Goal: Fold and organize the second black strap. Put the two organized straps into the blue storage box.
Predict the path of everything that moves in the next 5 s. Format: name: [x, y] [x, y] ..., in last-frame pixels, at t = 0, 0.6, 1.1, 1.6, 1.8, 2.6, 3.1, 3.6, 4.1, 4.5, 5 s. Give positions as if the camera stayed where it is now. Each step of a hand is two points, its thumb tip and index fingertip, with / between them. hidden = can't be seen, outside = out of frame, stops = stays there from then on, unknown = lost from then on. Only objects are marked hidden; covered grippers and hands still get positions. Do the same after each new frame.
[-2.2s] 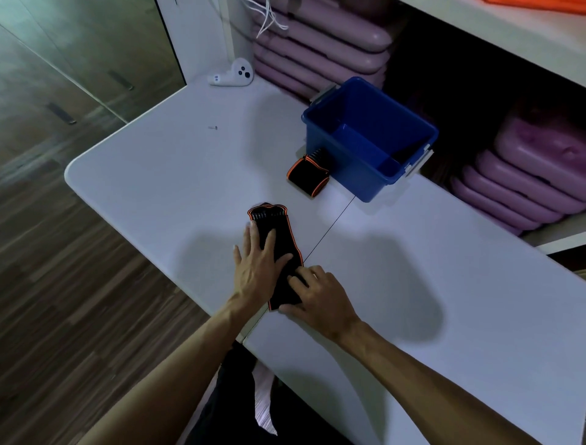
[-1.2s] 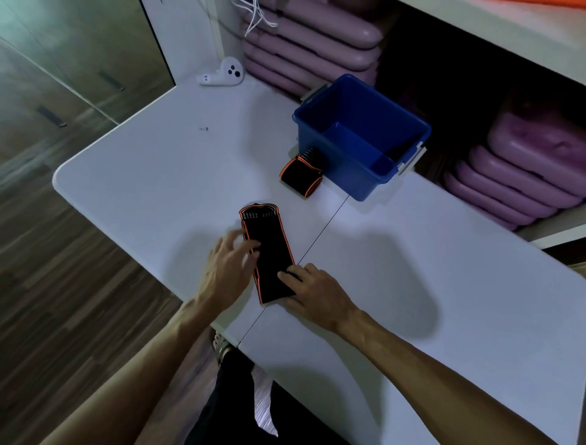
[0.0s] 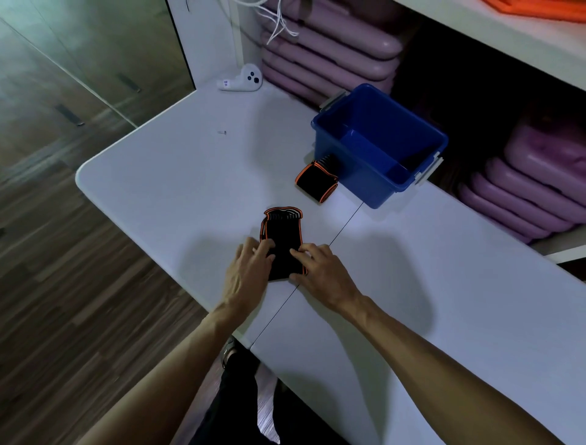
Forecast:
black strap with orange trim: [283, 244] [281, 256] [277, 258] [281, 256] [286, 254] [319, 151] [354, 123] [357, 131] [358, 125] stops
black strap with orange trim and striped tab: [317, 181] [317, 181] [317, 181] [317, 181] [317, 181] [317, 181] [317, 181] [317, 181] [317, 181] [319, 180] [371, 131]
left hand: [271, 255]/[271, 246] [277, 258]/[268, 251] [268, 257]/[261, 259] [269, 264]/[263, 246] [272, 259]/[278, 232] [312, 144]/[325, 126] [332, 98]/[337, 90] [333, 98]/[337, 93] [301, 146]/[306, 132] [309, 182]/[324, 159] [338, 90]/[346, 82]
right hand: [291, 275]/[295, 248] [291, 251]/[293, 245] [285, 245]/[295, 247] [289, 263]/[299, 233] [294, 261]/[298, 233] [323, 162]/[344, 136] [355, 130]/[368, 116] [362, 137]/[377, 126] [325, 162]/[333, 157] [311, 179]/[336, 162] [360, 148]/[393, 120]

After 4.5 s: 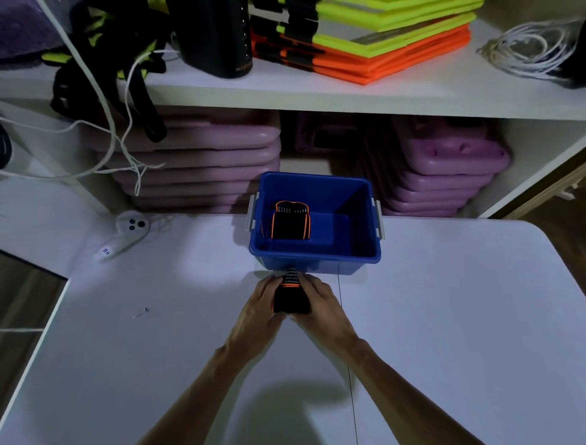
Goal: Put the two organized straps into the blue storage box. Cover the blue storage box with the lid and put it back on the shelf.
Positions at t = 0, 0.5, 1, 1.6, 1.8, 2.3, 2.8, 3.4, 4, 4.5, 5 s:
black strap with orange trim and striped tab: [291, 296] [325, 239] [321, 219] [334, 220] [334, 220] hidden hidden hidden hidden hidden hidden
blue box lid with handle: hidden hidden hidden hidden hidden hidden hidden hidden outside [316, 231] [315, 216]
left hand: [286, 310]/[285, 277] [262, 215]/[258, 197] [276, 215]/[266, 194] [304, 172]/[289, 150] [384, 30]/outside unknown
right hand: [287, 306]/[296, 269] [327, 261]/[338, 218] [340, 225]/[331, 206] [335, 177]/[348, 151] [392, 45]/[403, 3] unknown

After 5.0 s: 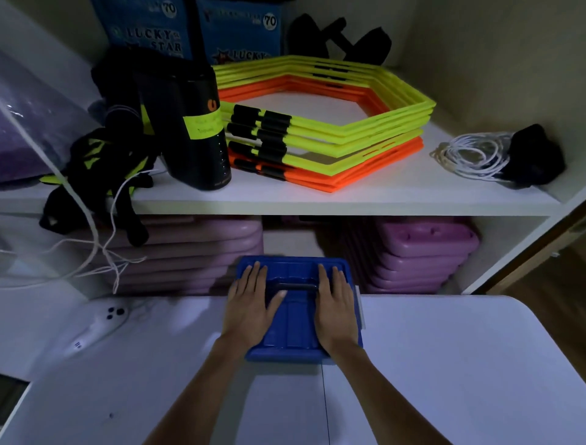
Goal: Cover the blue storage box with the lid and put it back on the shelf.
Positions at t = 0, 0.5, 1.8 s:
left hand: [280, 291]/[261, 268] [261, 294]/[246, 279] [266, 302]/[251, 290]
right hand: [328, 298]/[329, 263] [304, 298]/[323, 272] [317, 297]/[352, 294]

